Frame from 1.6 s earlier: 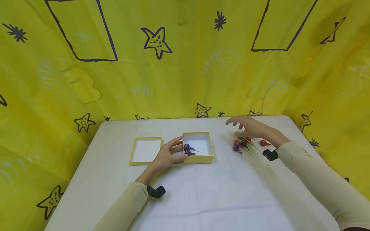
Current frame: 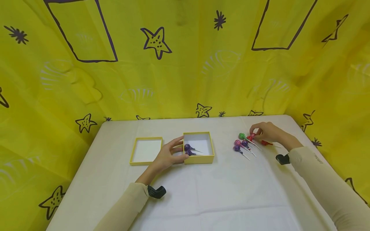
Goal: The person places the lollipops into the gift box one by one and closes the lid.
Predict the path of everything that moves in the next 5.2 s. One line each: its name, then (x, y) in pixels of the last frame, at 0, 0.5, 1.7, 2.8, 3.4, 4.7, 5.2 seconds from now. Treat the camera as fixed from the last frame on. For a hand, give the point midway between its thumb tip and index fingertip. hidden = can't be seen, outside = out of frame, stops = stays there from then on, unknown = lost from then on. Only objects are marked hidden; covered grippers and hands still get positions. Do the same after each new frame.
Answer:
pink lollipop: (252, 136) (252, 136) (240, 124) (204, 131) (197, 135) (189, 144) (189, 142)
right hand: (255, 138) (255, 137) (243, 126) (205, 133) (200, 137) (190, 144) (190, 144)

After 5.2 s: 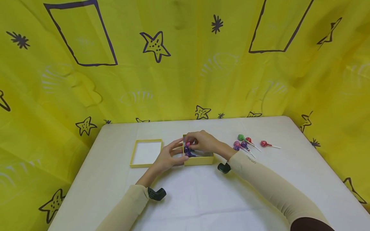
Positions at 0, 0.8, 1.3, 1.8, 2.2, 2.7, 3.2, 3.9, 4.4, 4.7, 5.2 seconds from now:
right hand: (189, 146) (189, 144) (189, 144) (189, 144) (188, 143) (185, 144) (194, 144) (200, 145) (197, 145) (197, 144) (210, 137)

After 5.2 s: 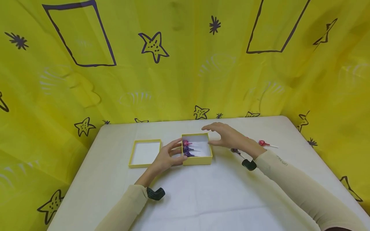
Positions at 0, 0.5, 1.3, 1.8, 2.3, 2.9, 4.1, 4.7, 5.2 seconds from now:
red lollipop: (262, 143) (262, 143) (262, 143) (262, 143) (261, 142) (262, 141) (225, 127) (201, 131) (190, 142)
right hand: (208, 137) (230, 133) (259, 140) (263, 144) (263, 144) (263, 143) (228, 129) (204, 134) (193, 144)

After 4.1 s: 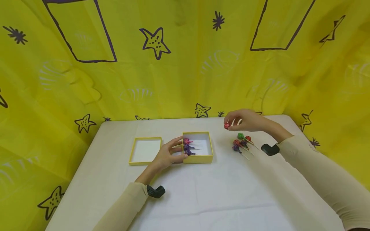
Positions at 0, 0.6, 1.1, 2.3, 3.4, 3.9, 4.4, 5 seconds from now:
red lollipop: (227, 126) (203, 130) (191, 141) (187, 150) stops
right hand: (230, 128) (206, 133) (194, 143) (190, 153) (192, 149) (199, 139) (212, 133) (227, 141)

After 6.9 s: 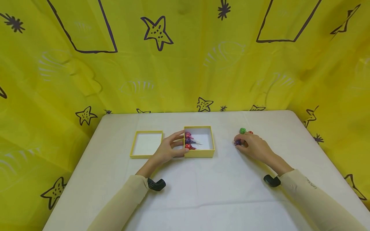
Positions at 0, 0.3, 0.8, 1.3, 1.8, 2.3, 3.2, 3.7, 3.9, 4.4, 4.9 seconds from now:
purple lollipop: (238, 142) (238, 142) (238, 140) (232, 130) (218, 125) (205, 124) (190, 137) (188, 141) stops
right hand: (239, 145) (239, 146) (240, 143) (235, 132) (221, 126) (208, 126) (193, 140) (191, 142) stops

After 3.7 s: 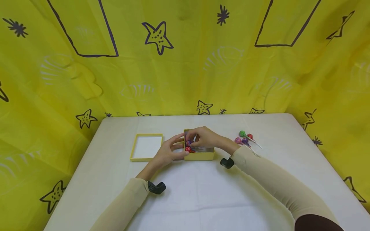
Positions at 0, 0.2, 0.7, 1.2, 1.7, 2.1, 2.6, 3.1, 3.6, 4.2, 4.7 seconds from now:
right hand: (191, 145) (190, 145) (190, 146) (191, 145) (193, 143) (197, 139) (205, 130) (219, 132) (233, 135) (239, 140) (240, 143)

